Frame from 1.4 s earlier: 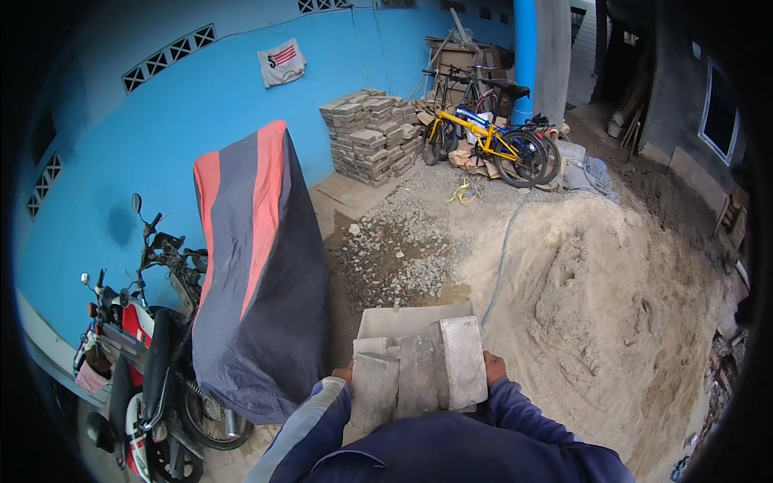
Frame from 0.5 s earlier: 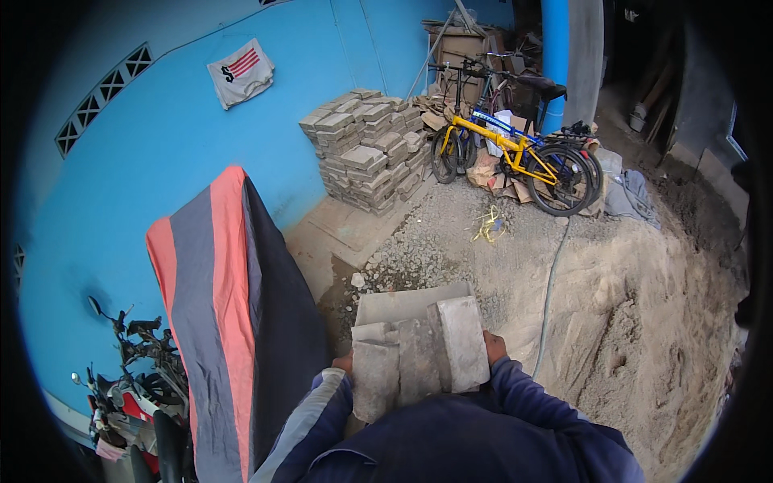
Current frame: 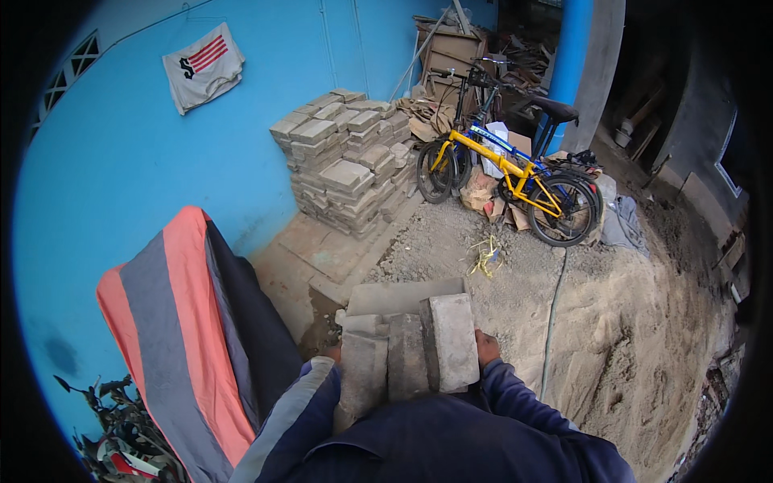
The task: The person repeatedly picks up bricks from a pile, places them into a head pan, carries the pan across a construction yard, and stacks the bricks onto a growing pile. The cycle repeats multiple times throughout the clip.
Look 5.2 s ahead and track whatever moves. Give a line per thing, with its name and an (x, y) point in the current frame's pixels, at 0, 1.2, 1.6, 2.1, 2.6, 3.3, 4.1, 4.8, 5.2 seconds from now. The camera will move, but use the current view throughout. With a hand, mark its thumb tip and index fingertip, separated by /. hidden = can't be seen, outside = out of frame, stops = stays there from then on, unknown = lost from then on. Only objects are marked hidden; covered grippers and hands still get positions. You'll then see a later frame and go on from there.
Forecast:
gray plastic head pan: (405, 307) (342, 202) (349, 232) (372, 261) (379, 269) (366, 240) (360, 242) stops
gray brick: (362, 374) (305, 231) (307, 246) (338, 266) (345, 265) (347, 255) (336, 242) (302, 219) (305, 217)
whitish brick: (453, 341) (366, 217) (363, 249) (384, 275) (385, 280) (381, 257) stops
dark brick with white face: (407, 355) (334, 225) (333, 253) (359, 277) (363, 279) (363, 258) stops
smooth light gray brick: (362, 324) (313, 204) (320, 230) (348, 256) (356, 260) (343, 245) stops
left hand: (345, 347)/(345, 335) (303, 239)/(309, 233) (304, 261)/(312, 255) (330, 280)/(340, 271) (340, 271)/(343, 270) (350, 263)/(353, 263) (337, 248)/(338, 252) (298, 224)/(300, 229) (303, 226)/(303, 228)
right hand: (475, 329)/(469, 339) (384, 219)/(384, 230) (382, 247)/(378, 257) (400, 275)/(397, 283) (402, 283)/(401, 291) (402, 247)/(403, 255) (418, 251)/(417, 258) (422, 251)/(423, 260) (396, 265)/(418, 259)

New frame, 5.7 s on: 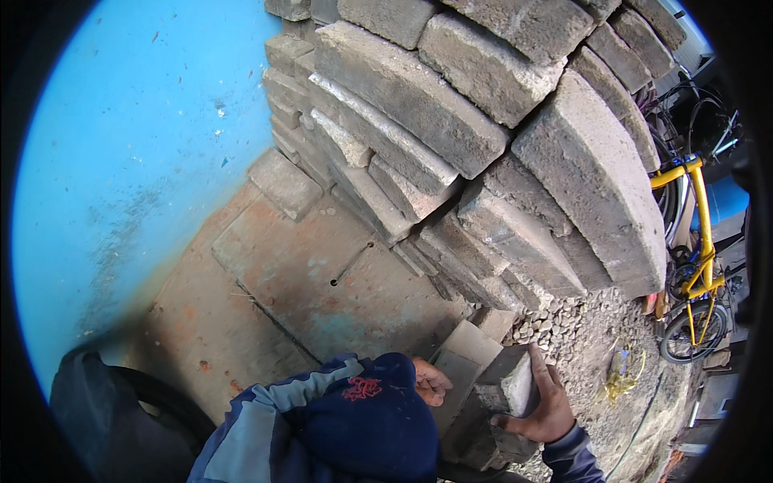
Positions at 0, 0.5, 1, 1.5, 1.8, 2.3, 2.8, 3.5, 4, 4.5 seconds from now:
whitish brick: (507, 398) (346, 306) (280, 175) (291, 188) stops
dark brick with white face: (475, 441) (475, 441) (475, 441) (475, 441) (475, 441) (498, 424) (476, 378) (277, 225) (274, 162) (274, 162)
left hand: (436, 397)/(448, 384) (364, 328)/(348, 310) (264, 175)/(267, 184) (259, 186)/(256, 192) (365, 305)/(363, 291) (454, 401)/(458, 382) (444, 380)/(464, 351) (253, 231)/(278, 223) (274, 196)/(271, 195) (436, 382)/(428, 355)
right hand: (500, 422)/(540, 346) (349, 331)/(376, 263) (460, 385)/(466, 369) (526, 377)/(539, 364) (503, 404)/(527, 383) (511, 397)/(524, 385) (470, 391)/(493, 312) (448, 377)/(452, 356) (495, 365)/(502, 354) (477, 393)/(487, 378)

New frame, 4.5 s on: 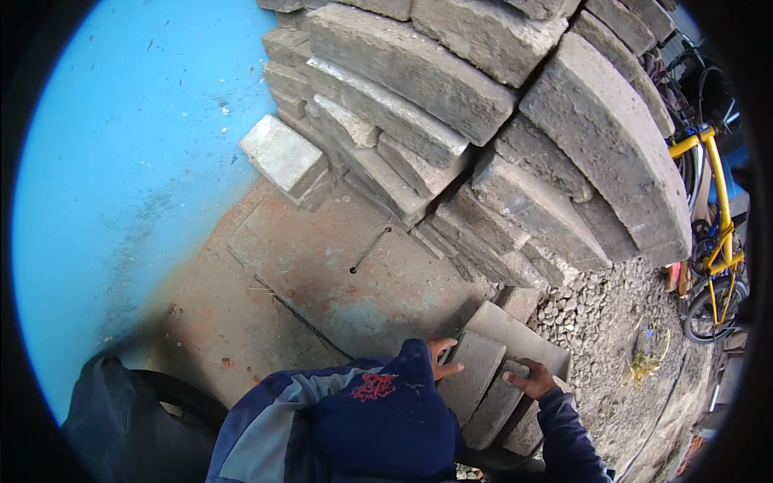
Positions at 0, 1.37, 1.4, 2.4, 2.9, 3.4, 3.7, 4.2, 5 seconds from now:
gray brick: (496, 403) (309, 299) (300, 296) (274, 213) stops
gray brick: (525, 431) (525, 431) (525, 431) (525, 431) (536, 412) (437, 316) (306, 268) (260, 201) (280, 220)
left hand: (460, 367)/(452, 340) (331, 309)/(331, 287) (315, 299)/(316, 282) (388, 308)/(383, 294) (459, 339)/(457, 320) (435, 345)/(448, 320) (308, 280)/(326, 267) (252, 214)/(246, 217) (458, 365)/(455, 347)
right hand: (503, 377)/(513, 361) (455, 342)/(461, 315) (465, 342)/(472, 320) (535, 390)/(568, 372) (531, 402)/(572, 375) (430, 337)/(459, 250) (427, 345)/(433, 298) (500, 360)/(517, 342) (470, 386)/(489, 372)

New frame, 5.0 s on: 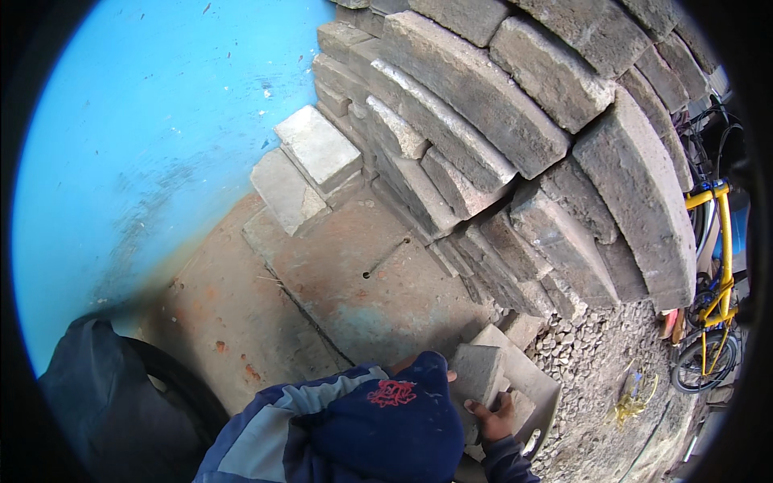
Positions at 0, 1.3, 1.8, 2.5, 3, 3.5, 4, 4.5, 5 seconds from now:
smooth light gray brick: (476, 384) (282, 177) (288, 184) stops
gray brick: (517, 413) (517, 413) (507, 421) (512, 406) (365, 298) (286, 115) (294, 112) (290, 115) (277, 125)
left hand: (456, 382)/(454, 365) (261, 198)/(257, 200) (417, 336)/(408, 316) (468, 391)/(475, 371) (352, 298)/(371, 281) (307, 133)/(279, 96) (309, 143)/(299, 88) (300, 124)/(290, 95) (268, 152)/(230, 149)
right hand: (465, 404)/(484, 393) (525, 388)/(543, 381) (484, 418)/(533, 418) (516, 409)/(530, 377) (440, 355)/(456, 316) (488, 374)/(494, 361) (493, 381)/(502, 371) (491, 389)/(520, 379) (451, 399)/(504, 391)

